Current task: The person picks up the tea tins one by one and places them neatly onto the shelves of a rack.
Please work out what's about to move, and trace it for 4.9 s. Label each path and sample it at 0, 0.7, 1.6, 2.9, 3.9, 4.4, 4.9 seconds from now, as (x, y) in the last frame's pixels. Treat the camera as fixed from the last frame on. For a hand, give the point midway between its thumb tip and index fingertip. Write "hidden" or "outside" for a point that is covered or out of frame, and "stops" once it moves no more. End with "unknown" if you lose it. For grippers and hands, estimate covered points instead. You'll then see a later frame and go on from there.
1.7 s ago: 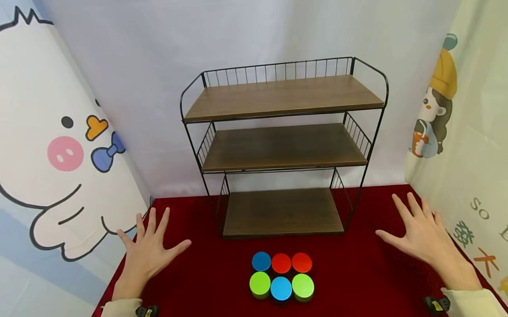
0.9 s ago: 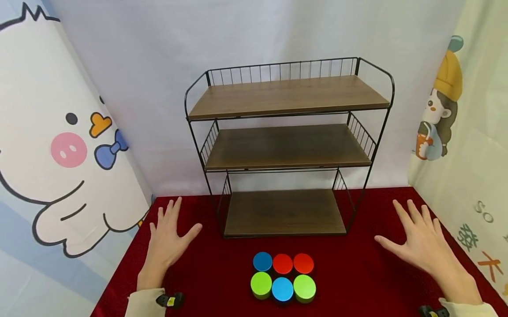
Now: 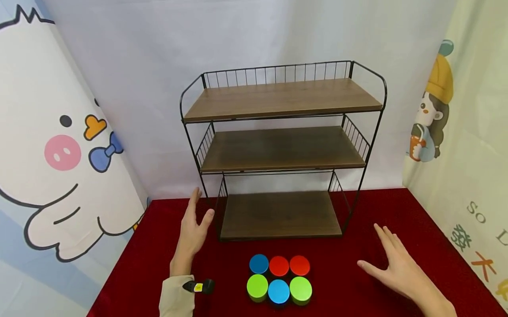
left hand: (205, 196) (216, 196) (214, 195) (213, 197) stops
right hand: (357, 237) (345, 244) (322, 250) (314, 247) (299, 259) (296, 260) (294, 260)

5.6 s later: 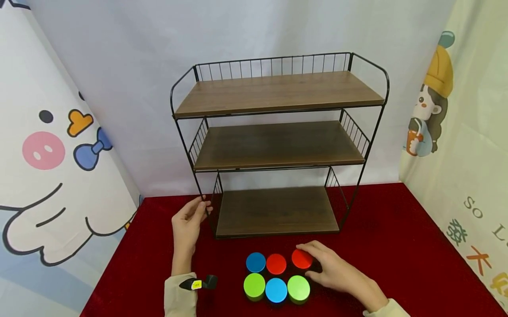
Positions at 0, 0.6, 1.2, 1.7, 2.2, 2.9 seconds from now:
red round tea tin: (302, 260) (306, 236) (306, 212) (310, 188) (315, 152) (323, 98)
right hand: (295, 253) (298, 232) (300, 210) (303, 188) (308, 154) (315, 103)

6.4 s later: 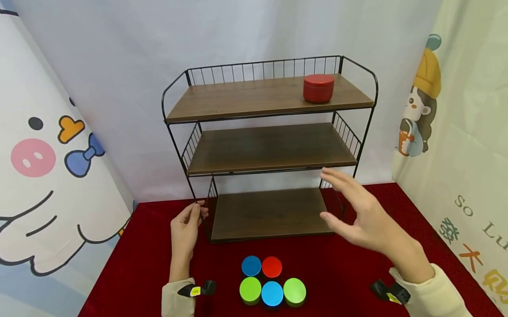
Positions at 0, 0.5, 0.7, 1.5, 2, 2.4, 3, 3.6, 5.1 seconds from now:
green round tea tin: (294, 291) (294, 291) (294, 291) (294, 291) (294, 291) (294, 291) (294, 291) (294, 293) (304, 261)
right hand: (313, 193) (304, 234) (300, 246) (294, 266) (291, 273) (288, 277) (285, 281) (284, 284) (295, 257)

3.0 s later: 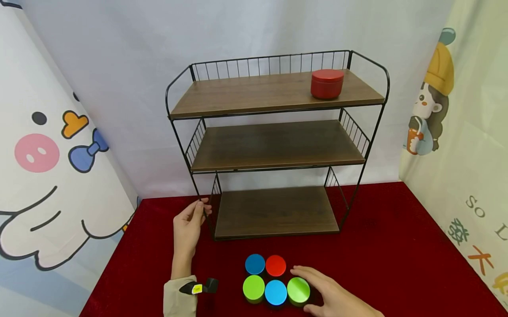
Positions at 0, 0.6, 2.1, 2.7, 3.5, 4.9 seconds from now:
green round tea tin: (298, 291) (298, 292) (308, 261) (305, 227) (294, 178) (279, 96)
right hand: (289, 280) (288, 283) (300, 256) (297, 224) (288, 179) (273, 102)

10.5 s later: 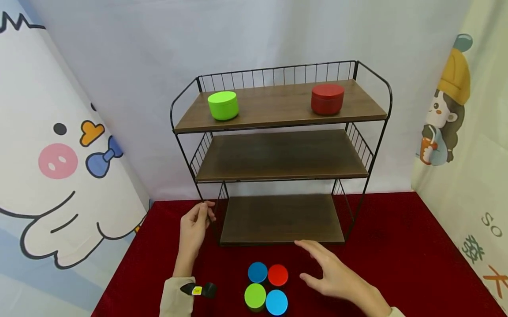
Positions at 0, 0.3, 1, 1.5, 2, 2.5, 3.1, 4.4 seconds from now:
red round tea tin: (278, 276) (278, 276) (278, 276) (278, 276) (278, 276) (277, 276) (288, 265) (315, 233)
right hand: (292, 252) (291, 255) (285, 263) (276, 266) (273, 270) (272, 269) (281, 258) (307, 229)

